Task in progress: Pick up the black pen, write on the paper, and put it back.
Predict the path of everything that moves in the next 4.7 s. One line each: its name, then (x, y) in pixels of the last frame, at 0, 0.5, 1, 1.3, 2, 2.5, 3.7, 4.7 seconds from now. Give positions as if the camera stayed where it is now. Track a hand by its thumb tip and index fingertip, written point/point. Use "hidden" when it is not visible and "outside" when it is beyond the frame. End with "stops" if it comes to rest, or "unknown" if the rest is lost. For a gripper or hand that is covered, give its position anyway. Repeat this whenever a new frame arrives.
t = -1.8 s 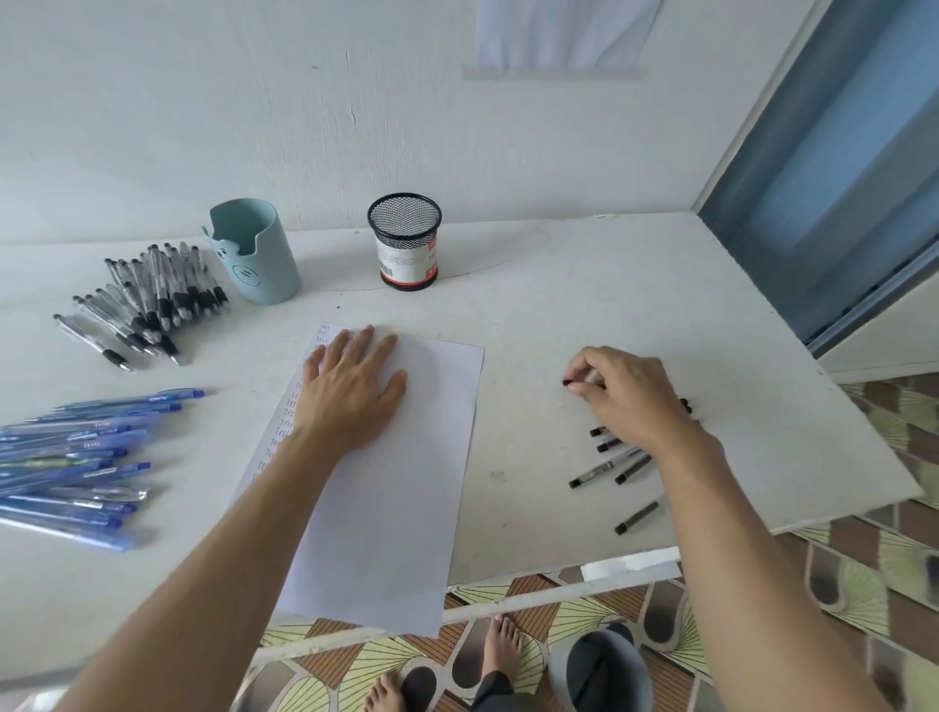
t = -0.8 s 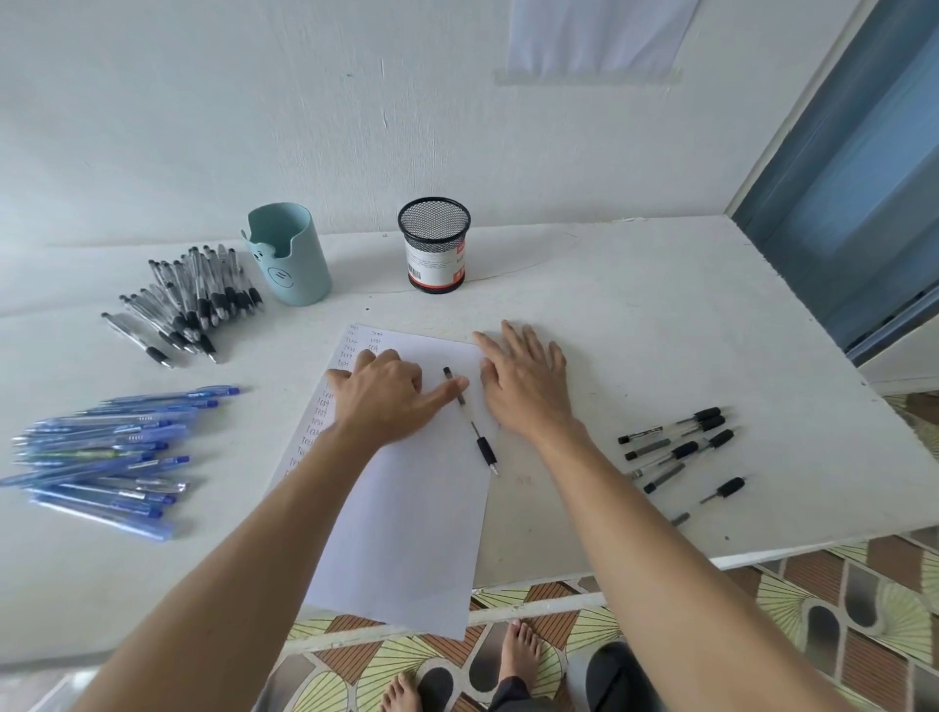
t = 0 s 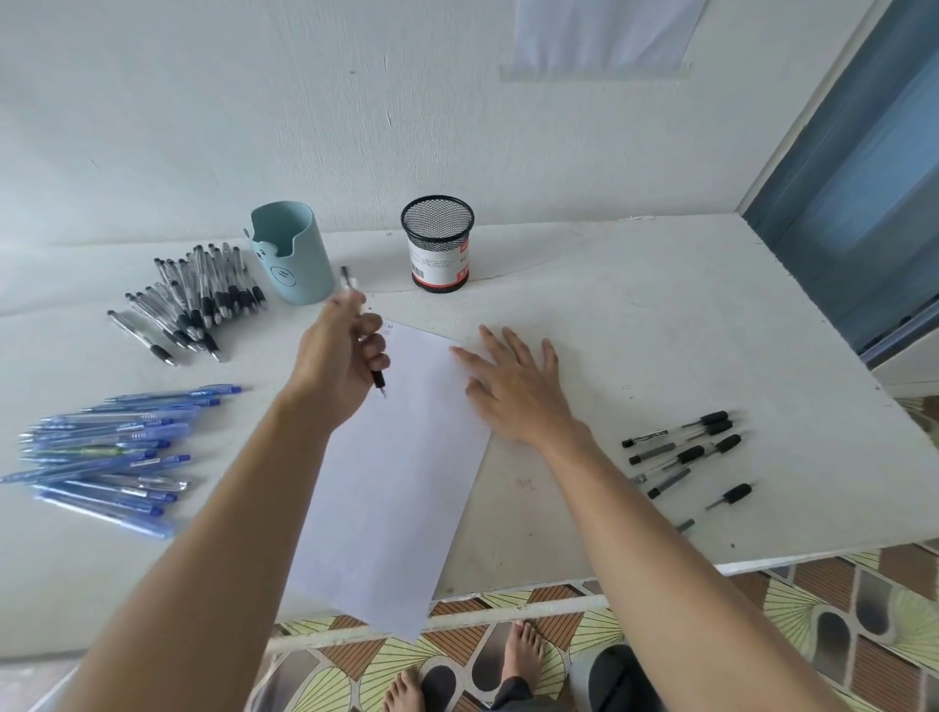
black pen with clear barrel: (362, 332) (308, 332) (319, 322) (319, 321) (324, 322) (328, 323) (133, 306) hidden
left hand: (353, 287)/(362, 310) (319, 299)/(328, 279) (355, 334)/(344, 338) (344, 339)/(331, 341) (345, 341)/(332, 341) (348, 344)/(337, 339) (170, 312)/(168, 331) (437, 378)/(432, 342)
right hand: (475, 377)/(457, 343) (455, 382)/(448, 347) (451, 383)/(447, 347) (452, 384)/(447, 347) (452, 383)/(447, 347) (451, 384)/(447, 348) (450, 385)/(448, 349) (493, 361)/(476, 353)

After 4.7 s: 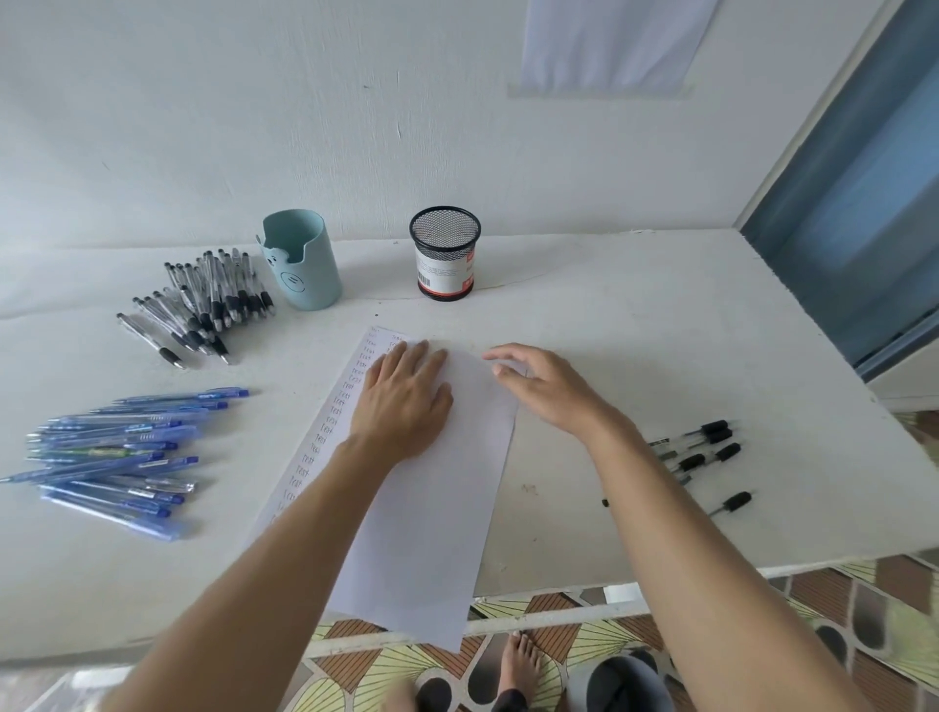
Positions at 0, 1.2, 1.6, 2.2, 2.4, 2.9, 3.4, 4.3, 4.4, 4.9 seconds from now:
black pen with clear barrel: (685, 435) (463, 431) (444, 430) (366, 322) (354, 343) (330, 329) (331, 335) (336, 335) (338, 337) (301, 337)
left hand: (443, 384)/(437, 349) (389, 378)/(409, 357) (464, 407)/(420, 415) (324, 272)/(371, 320) (329, 293)/(341, 345) (376, 321)/(366, 328) (351, 357)/(338, 355) (357, 358)/(342, 354) (357, 357)/(344, 353) (334, 344)/(336, 338)
right hand: (497, 368)/(480, 360) (457, 380)/(452, 381) (500, 361)/(492, 343) (473, 381)/(464, 349) (471, 380)/(464, 347) (465, 386)/(462, 349) stops

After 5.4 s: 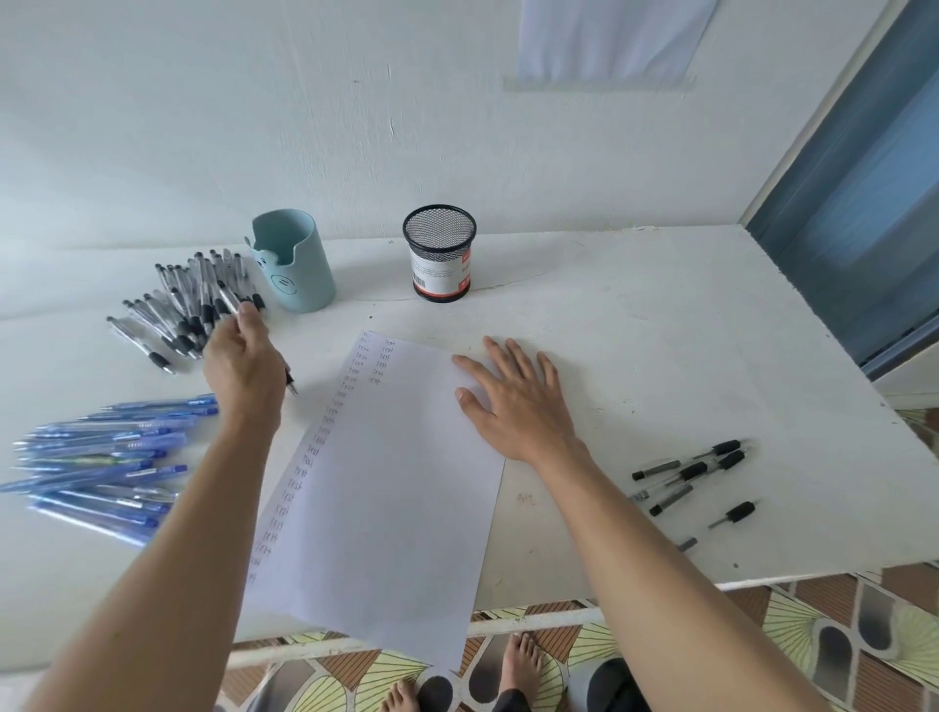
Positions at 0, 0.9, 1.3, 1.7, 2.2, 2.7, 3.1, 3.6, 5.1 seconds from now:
black pen with clear barrel: (688, 460) (688, 460) (688, 460) (688, 460) (563, 409) (470, 437) (470, 437) (402, 355) (324, 345)
left hand: (235, 302)/(269, 340) (295, 334)/(283, 316) (426, 384)/(414, 347) (426, 382)/(413, 347) (421, 382)/(412, 349) (421, 386)/(418, 367) (485, 415)/(436, 424) (394, 303)/(419, 352) (346, 364)/(331, 363)
right hand: (464, 388)/(460, 351) (465, 389)/(459, 355) (503, 377)/(484, 357) (647, 468)/(627, 452) (529, 397)/(528, 381) (496, 367)/(497, 367) (506, 377)/(502, 352) (483, 385)/(477, 351) (474, 396)/(474, 356)

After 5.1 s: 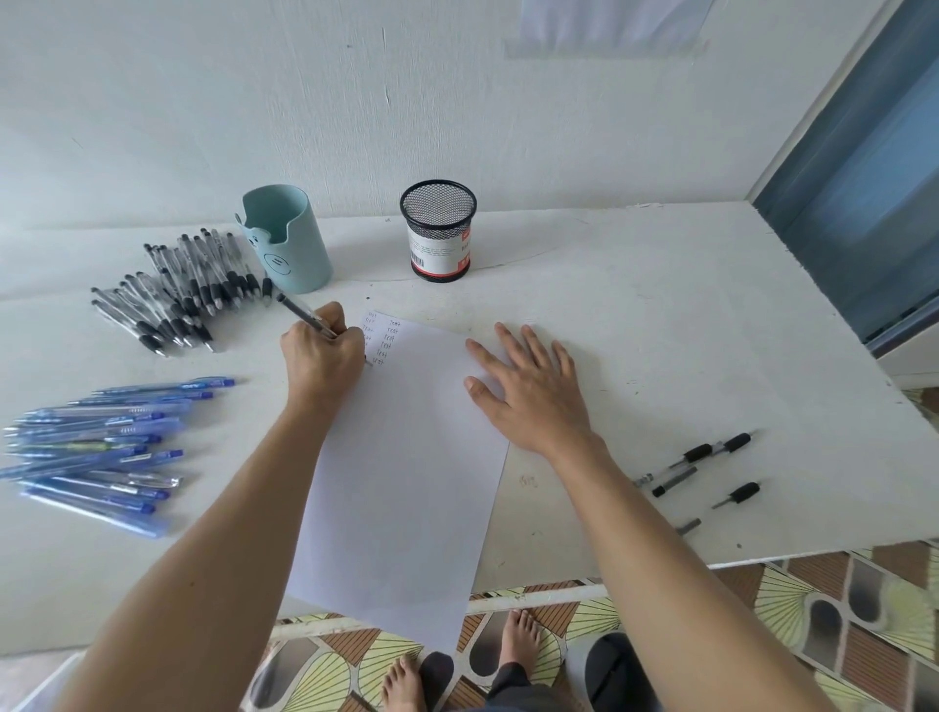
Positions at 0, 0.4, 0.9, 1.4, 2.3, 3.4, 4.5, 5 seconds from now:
black pen with clear barrel: (318, 326) (320, 325) (328, 329) (297, 329) (186, 304) stops
black pen with clear barrel: (669, 467) (669, 467) (669, 467) (669, 467) (669, 467) (669, 467) (669, 467) (440, 401)
left hand: (342, 346)/(326, 345) (343, 346)/(329, 344) (348, 346)/(336, 345) (326, 331)/(319, 317) (175, 283)/(144, 296) (432, 367)/(421, 329) (416, 367)/(414, 338) (449, 366)/(433, 380)
right hand: (474, 378)/(474, 337) (472, 378)/(473, 338) (473, 378)/(473, 337) (472, 380)/(469, 341) (445, 369)/(438, 331) (628, 500)/(612, 472) (501, 368)/(499, 334) (500, 370)/(493, 333)

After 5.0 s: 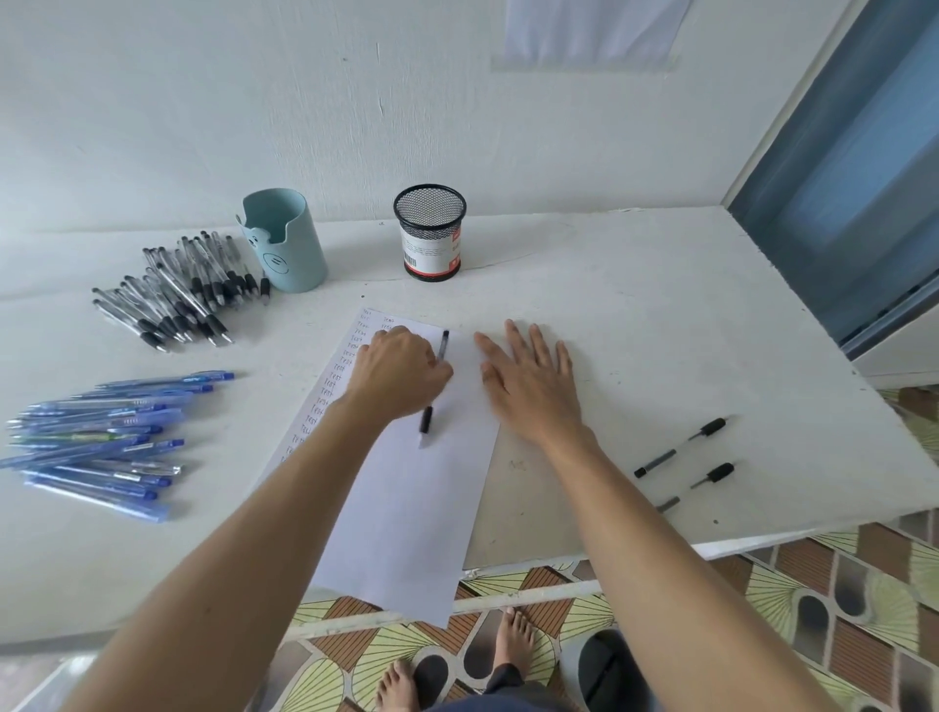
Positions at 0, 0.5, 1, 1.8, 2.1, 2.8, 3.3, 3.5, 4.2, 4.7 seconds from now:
black pen with clear barrel: (433, 388) (382, 317) (318, 304) (325, 316) (328, 314) (333, 316) (311, 314) (329, 312) (131, 283) hidden
left hand: (441, 358)/(426, 373) (386, 285)/(372, 328) (337, 274)/(350, 310) (337, 349)/(328, 345) (341, 349)/(329, 343) (347, 351)/(334, 347) (339, 315)/(336, 312) (317, 281)/(347, 310) (150, 278)/(123, 305) (231, 294)/(200, 275)
right hand: (490, 362)/(482, 328) (483, 366)/(481, 329) (481, 365)/(481, 330) (481, 366)/(482, 329) (481, 366)/(482, 329) (480, 366)/(481, 329) (479, 365)/(478, 333) (469, 364)/(463, 313) (446, 363)/(434, 325) (446, 363)/(434, 327)

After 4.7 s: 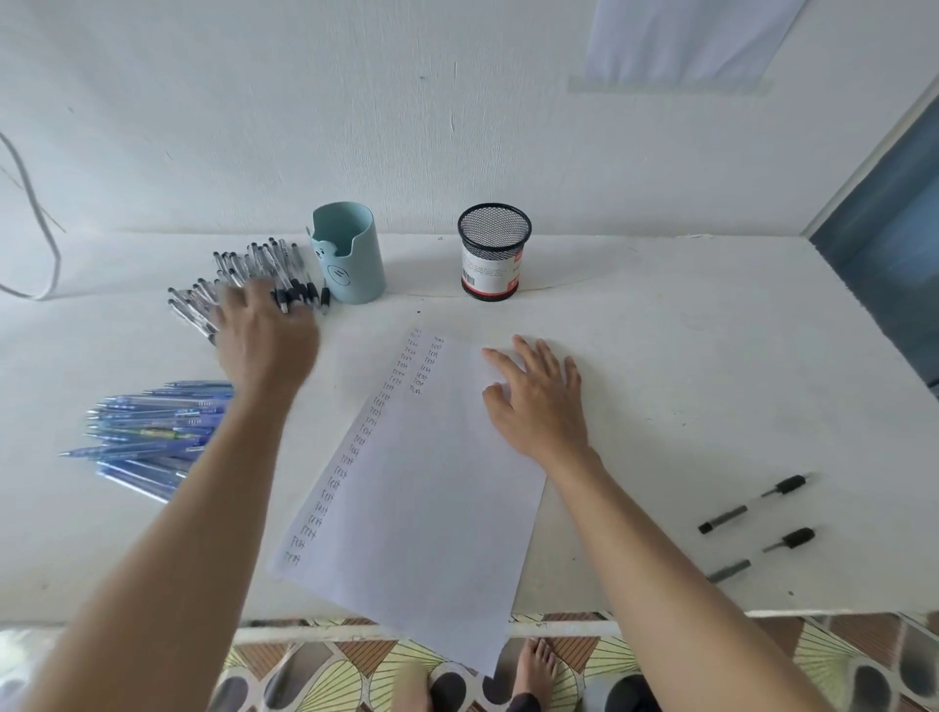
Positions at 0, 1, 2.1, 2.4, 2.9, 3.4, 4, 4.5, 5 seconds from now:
black pen with clear barrel: (754, 504) (754, 504) (754, 504) (754, 504) (475, 384) (398, 367) (399, 363) (392, 356) (389, 352)
left hand: (295, 304)/(268, 283) (479, 390)/(467, 352) (471, 387)/(467, 358) (516, 394)/(474, 412) (446, 339)/(448, 354) (329, 300)/(372, 343) (344, 289)/(389, 310) (417, 339)/(406, 346) (387, 369)/(373, 366)
right hand: (499, 387)/(489, 349) (695, 518)/(676, 493) (541, 390)/(532, 363) (545, 400)/(536, 365) (539, 400)/(538, 366) (500, 401)/(506, 355) (499, 399)/(500, 360) stops

